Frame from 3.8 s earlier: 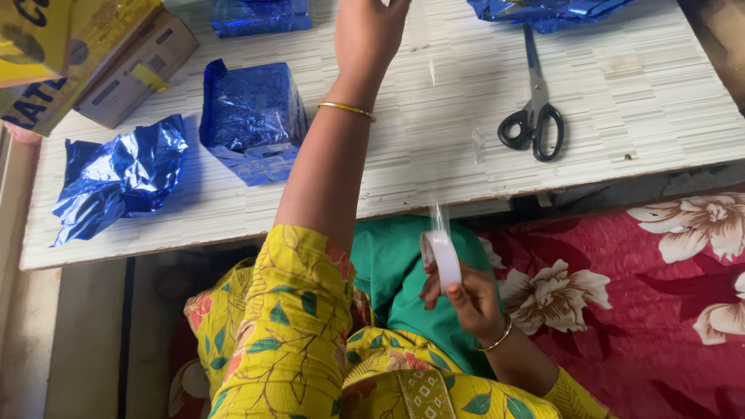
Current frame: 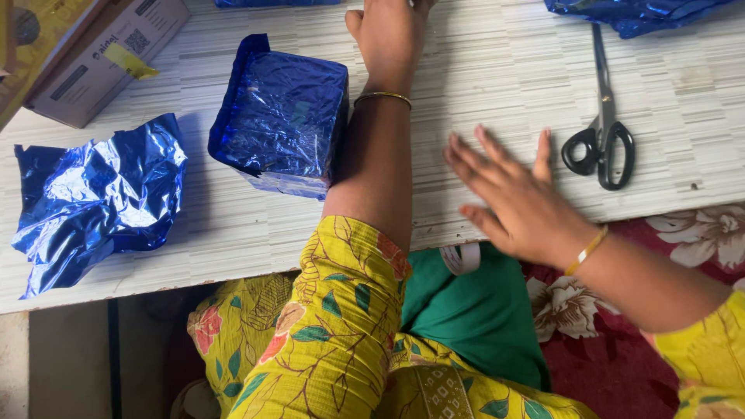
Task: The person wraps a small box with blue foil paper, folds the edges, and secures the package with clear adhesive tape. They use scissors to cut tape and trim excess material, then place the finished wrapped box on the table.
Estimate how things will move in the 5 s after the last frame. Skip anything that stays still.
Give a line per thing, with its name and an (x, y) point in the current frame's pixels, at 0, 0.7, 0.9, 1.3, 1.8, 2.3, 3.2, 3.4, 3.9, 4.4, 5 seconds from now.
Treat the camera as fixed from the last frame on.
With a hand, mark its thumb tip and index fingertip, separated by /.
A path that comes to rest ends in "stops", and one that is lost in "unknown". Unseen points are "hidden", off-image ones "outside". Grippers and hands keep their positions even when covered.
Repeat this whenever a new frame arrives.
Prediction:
black-handled scissors: (603, 126) (618, 119) (606, 134) (583, 116) (512, 55) (541, 10) (542, 25) stops
strip of clear tape: hidden hidden hidden hidden hidden hidden (447, 180) (450, 199) (459, 256) (379, 298) (361, 310)
left hand: outside outside outside outside outside outside (435, 232)/(318, 145) (310, 263)/(227, 258) (288, 257)/(206, 227) (394, 344)/(367, 327) (339, 302)/(305, 287)
right hand: (461, 208)/(449, 152) (608, 154)/(631, 128) (598, 169)/(628, 127) (587, 175)/(611, 115) (536, 90)/(545, 40) (555, 22)/(541, 12) (445, 101)/(456, 97) (493, 122)/(520, 111) (479, 306)/(493, 287) (412, 328)/(425, 317) (391, 300)/(403, 292)

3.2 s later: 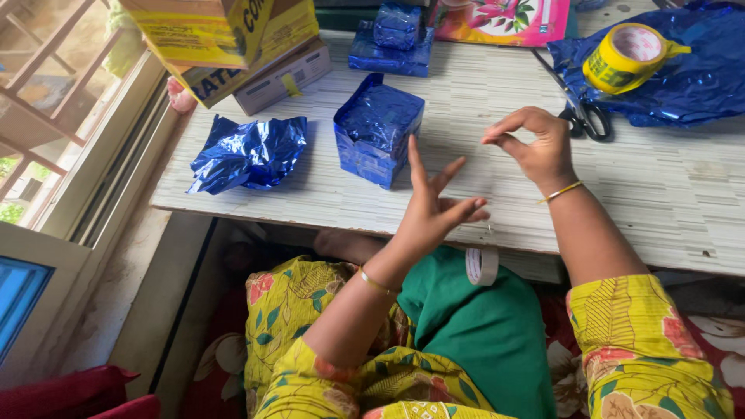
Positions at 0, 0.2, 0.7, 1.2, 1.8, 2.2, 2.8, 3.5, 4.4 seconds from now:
small box wrapped in blue foil: (378, 132) (378, 132) (378, 132) (378, 132) (378, 132) (378, 132) (384, 151) (386, 150) (390, 149)
strip of clear tape: (487, 180) (486, 189) (486, 214) (430, 223) (417, 230) (379, 228) (367, 208) (369, 212) (380, 180)
left hand: (473, 207)/(412, 139) (391, 201)/(362, 162) (376, 202)/(342, 165) (433, 258)/(421, 225) (402, 231)/(388, 204) (377, 198)/(350, 172) (372, 204)/(350, 170) (373, 204)/(361, 169) (370, 196)/(369, 178)
right hand: (493, 137)/(500, 134) (521, 146)/(538, 142) (495, 249)/(507, 241) (446, 253)/(457, 248) (437, 225)/(446, 220) (391, 225)/(393, 221) (384, 213)/(381, 207) (383, 217)/(381, 207) (392, 184)/(398, 177)

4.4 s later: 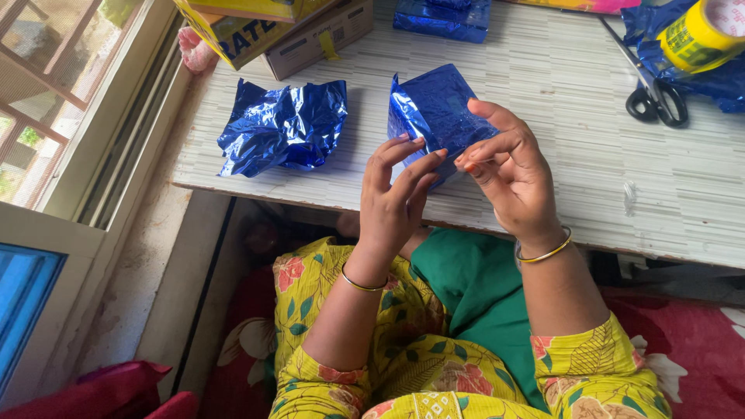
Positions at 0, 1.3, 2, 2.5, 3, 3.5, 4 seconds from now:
small box wrapped in blue foil: (440, 121) (434, 123) (444, 121) (450, 120) (446, 120) (439, 132) (487, 135)
strip of clear tape: (452, 159) (450, 153) (434, 136) (430, 129) hidden hidden hidden
left hand: (433, 177)/(440, 156) (442, 171)/(440, 152) (434, 165)/(429, 144) (438, 162)/(422, 138) (444, 172)/(432, 136) (373, 128)/(391, 109) (448, 191)/(430, 149)
right hand: (468, 165)/(476, 157) (451, 153)/(462, 142) (436, 127)/(443, 119) (437, 118)/(470, 49) (448, 156)/(451, 125) (425, 170)/(445, 143) (522, 171)/(534, 140)

